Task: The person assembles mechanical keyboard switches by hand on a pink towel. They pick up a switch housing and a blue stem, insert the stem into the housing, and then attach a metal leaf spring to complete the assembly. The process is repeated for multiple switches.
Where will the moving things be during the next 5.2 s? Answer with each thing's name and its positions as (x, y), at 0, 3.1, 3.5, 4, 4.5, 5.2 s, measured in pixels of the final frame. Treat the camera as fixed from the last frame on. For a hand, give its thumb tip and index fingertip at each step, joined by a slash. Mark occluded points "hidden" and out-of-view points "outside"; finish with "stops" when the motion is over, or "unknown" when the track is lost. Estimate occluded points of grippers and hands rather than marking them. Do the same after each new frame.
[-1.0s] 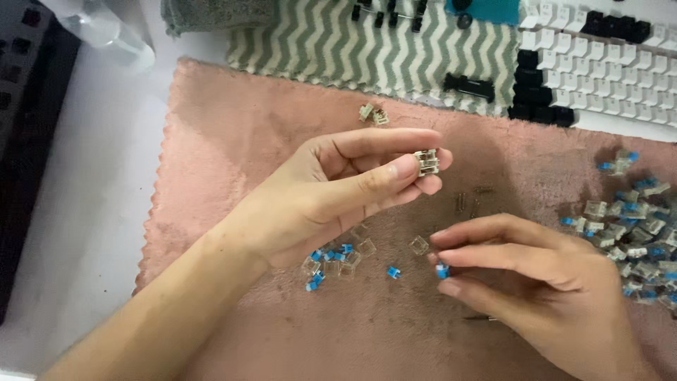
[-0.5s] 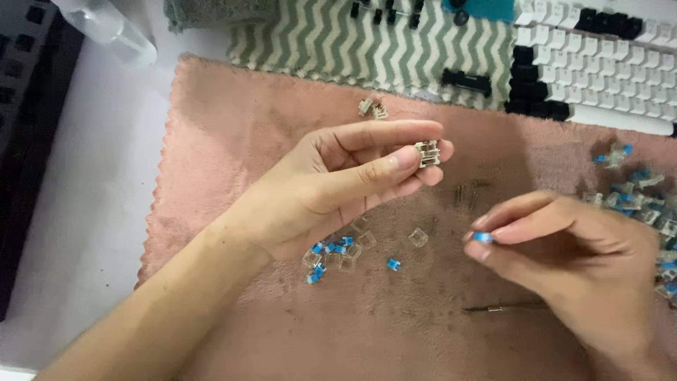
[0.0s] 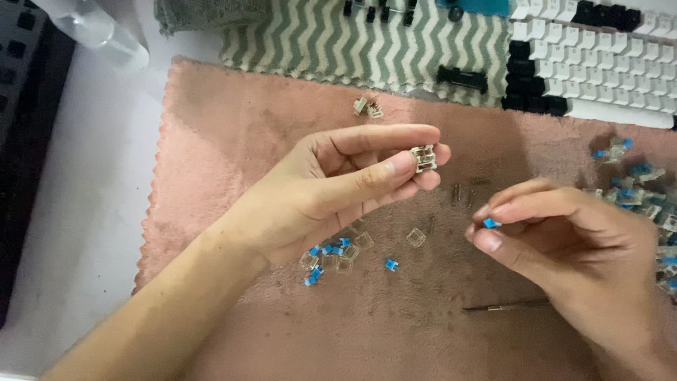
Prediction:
beige switch bottom housing: (424, 159) (409, 146) (413, 148) (416, 151) stops
blue switch stem: (491, 223) (486, 257) (451, 235) (428, 240) (406, 246) (405, 243)
left hand: (404, 166)/(437, 139) (391, 155)/(421, 126) (394, 158)/(427, 131) (395, 160)/(432, 133) (394, 165)/(432, 136) (391, 166)/(429, 135)
right hand: (479, 241)/(494, 226) (492, 270)/(472, 253) (461, 249)/(454, 224) (435, 251)/(416, 240) (415, 251)/(400, 239) (418, 247)/(408, 246)

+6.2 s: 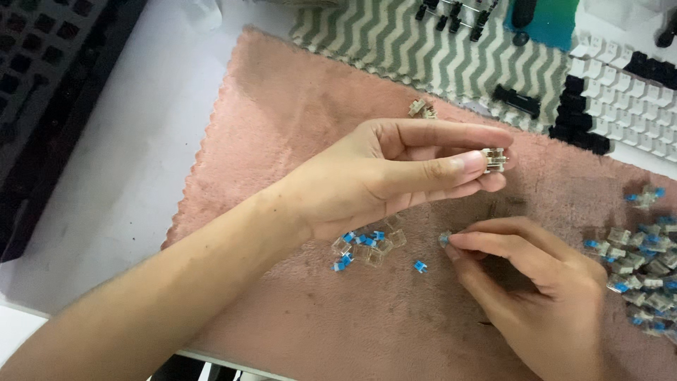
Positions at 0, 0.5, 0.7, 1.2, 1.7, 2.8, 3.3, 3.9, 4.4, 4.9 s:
blue switch stem: (445, 239) (444, 239) (444, 238) (443, 236) (443, 238) (443, 236) (447, 236) (447, 230) (449, 228) (452, 224)
right hand: (458, 247)/(452, 243) (460, 244)/(451, 239) (460, 244)/(452, 243) (453, 243)/(450, 243) (461, 248)/(451, 245) (458, 237)/(453, 237) (469, 241)/(460, 240) (461, 236)/(453, 239) (459, 230)/(459, 235) (464, 226)/(462, 226)

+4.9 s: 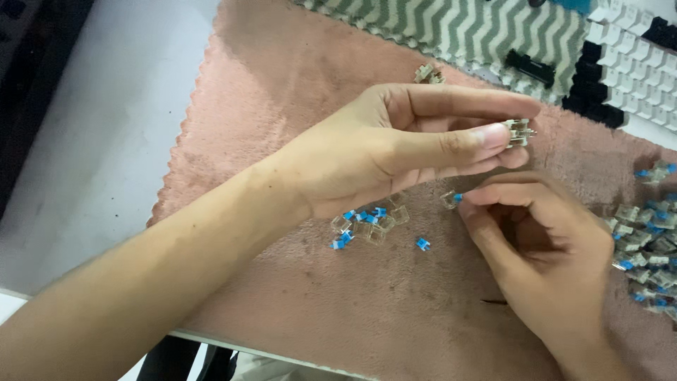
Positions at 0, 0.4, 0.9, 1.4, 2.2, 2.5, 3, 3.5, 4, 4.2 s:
beige switch bottom housing: (518, 132) (517, 133) (517, 129) (514, 131) (512, 129) (511, 128) (510, 129) (517, 125) (521, 158) (524, 176)
blue switch stem: (458, 197) (452, 198) (453, 202) (448, 196) (451, 195) (453, 194) (448, 194) (459, 194) (584, 216) (596, 223)
clear switch top housing: (450, 200) (450, 200) (450, 200) (450, 200) (450, 200) (450, 200) (450, 200) (464, 193) (614, 214) (630, 221)
left hand: (497, 141)/(536, 116) (496, 144)/(536, 115) (495, 140)/(537, 112) (490, 143)/(533, 113) (487, 140)/(533, 112) (484, 140)/(529, 112) (487, 141)/(529, 113) (499, 133)/(529, 109) (509, 164)/(533, 141) (515, 183)/(536, 161)
right hand: (470, 200)/(469, 199) (464, 201)/(468, 200) (477, 207)/(474, 198) (465, 200)/(467, 192) (461, 200)/(464, 197) (464, 199)/(469, 196) (461, 201)/(468, 187) (462, 207)/(475, 177) (571, 232)/(637, 211) (579, 241)/(650, 218)

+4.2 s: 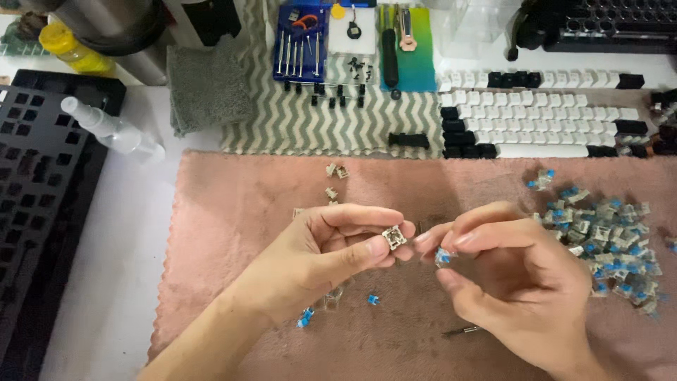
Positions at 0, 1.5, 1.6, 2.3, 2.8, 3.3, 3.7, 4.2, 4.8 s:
beige switch bottom housing: (394, 237) (402, 245) (402, 243) (409, 255) (410, 258) (413, 248) (420, 256) (418, 253) (422, 259)
blue switch stem: (444, 258) (440, 233) (443, 230) (434, 256) (435, 261) (425, 255) (432, 258) (434, 258) (436, 262)
clear switch top housing: (442, 257) (439, 235) (441, 230) (434, 257) (432, 261) (425, 255) (429, 257) stops
left hand: (383, 247)/(404, 222) (391, 252)/(412, 234) (390, 252)/(410, 232) (403, 263)/(419, 246) (403, 267)/(415, 248) (411, 270)/(410, 232) (415, 266)/(417, 252) (411, 269)/(406, 223) (415, 275)/(409, 218)
right hand: (443, 274)/(461, 249) (461, 238)/(431, 224) (458, 238)/(429, 217) (439, 277)/(446, 237) (434, 277)/(443, 236) (430, 277)/(427, 253) (427, 273)/(432, 251) (438, 276)/(454, 245) (433, 275)/(450, 248)

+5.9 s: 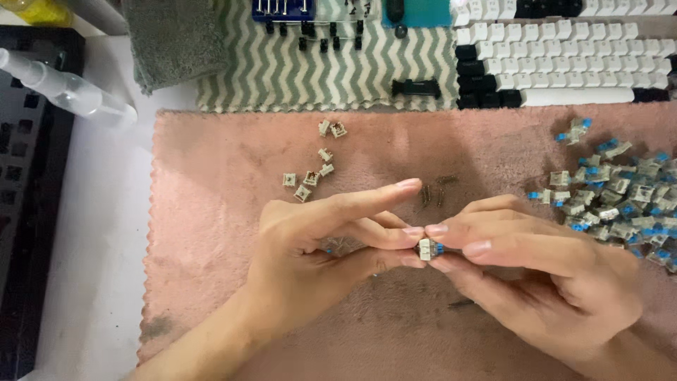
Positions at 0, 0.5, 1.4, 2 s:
beige switch bottom housing: (424, 250) (427, 252) (427, 261) (407, 231)
blue switch stem: (440, 249) (441, 251) (429, 236) (419, 223)
clear switch top housing: (434, 250) (436, 252) (423, 238) (413, 227)
left hand: (409, 255)/(409, 188) (405, 244)/(407, 208) (425, 272)/(430, 250) (405, 230)/(397, 224)
right hand: (446, 269)/(477, 245) (437, 264)/(468, 255) (437, 265)/(455, 248) (450, 252)/(427, 218)

